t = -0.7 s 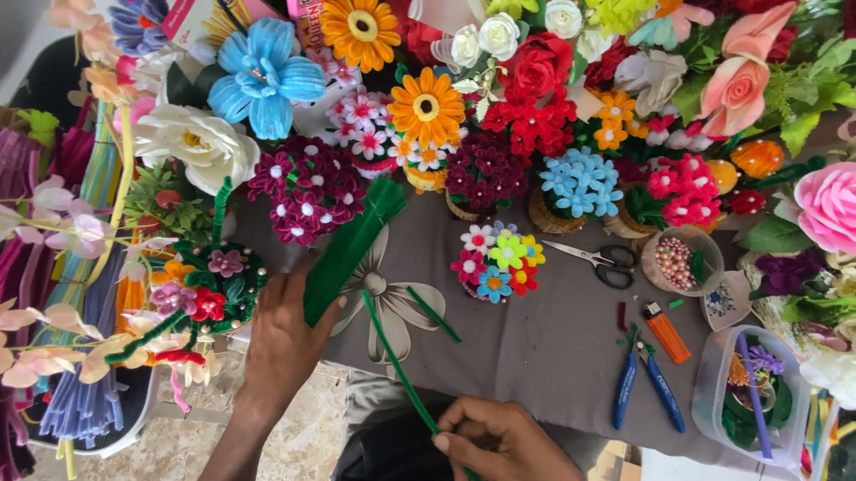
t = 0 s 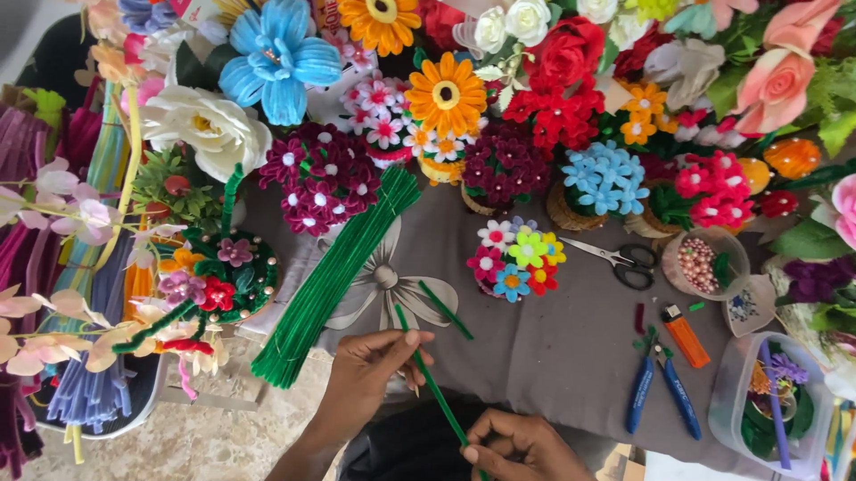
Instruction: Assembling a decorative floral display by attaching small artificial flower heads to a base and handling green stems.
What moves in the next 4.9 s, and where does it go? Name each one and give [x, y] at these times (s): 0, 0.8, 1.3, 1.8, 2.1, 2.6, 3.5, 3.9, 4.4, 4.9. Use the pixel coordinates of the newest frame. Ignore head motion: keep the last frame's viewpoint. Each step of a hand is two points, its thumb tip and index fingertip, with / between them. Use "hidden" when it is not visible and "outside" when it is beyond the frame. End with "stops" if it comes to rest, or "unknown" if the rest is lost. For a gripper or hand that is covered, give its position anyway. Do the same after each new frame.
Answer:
long green pipe cleaner: [439, 398] [444, 406] [489, 412] [484, 409] [507, 408] [539, 412] [564, 413] stops
short green pipe cleaner piece: [445, 310] [445, 315] [482, 364] [484, 369] [510, 366] [546, 371] [580, 364] [586, 354] stops
small pot of multicolored flowers: [516, 259] [516, 259] [516, 259] [516, 259] [564, 256] [573, 257] stops
left hand: [415, 336]/[435, 338] [433, 337]/[439, 333] [477, 345]/[482, 348] [479, 343]/[482, 352] [506, 342]/[506, 356] [541, 343]/[542, 355] [578, 349]/[578, 350] [583, 350]/[586, 345] [590, 349]/[589, 347] [589, 347]/[591, 350]
right hand: [467, 443]/[466, 454] [452, 335]/[454, 340] [507, 341]/[518, 329] [492, 296]/[522, 258] [529, 292]/[564, 258] [540, 290]/[573, 260] [578, 333]/[569, 342] [582, 326]/[582, 340] [585, 320]/[583, 330] [582, 320]/[578, 326]

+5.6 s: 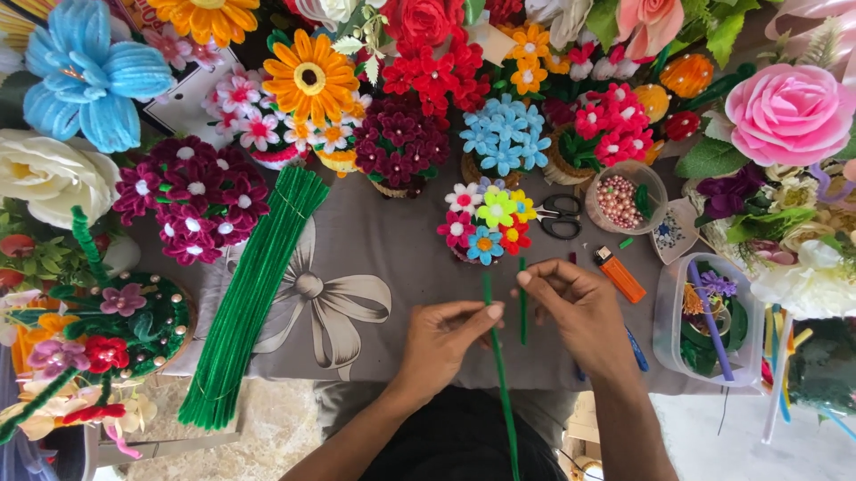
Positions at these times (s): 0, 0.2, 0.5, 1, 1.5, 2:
long green pipe cleaner: [503, 379] [468, 377] [446, 368] [450, 371] stops
short green pipe cleaner piece: [523, 302] [538, 305] [521, 301] [532, 299] [535, 264] [529, 260]
left hand: [498, 310]/[504, 311] [448, 305]/[455, 299] [422, 290]/[430, 283] [433, 295]/[440, 290] stops
right hand: [521, 278]/[518, 288] [531, 281]/[529, 271] [520, 283]/[508, 274] [538, 286]/[513, 268] [516, 267]/[519, 254] [508, 260]/[510, 251]

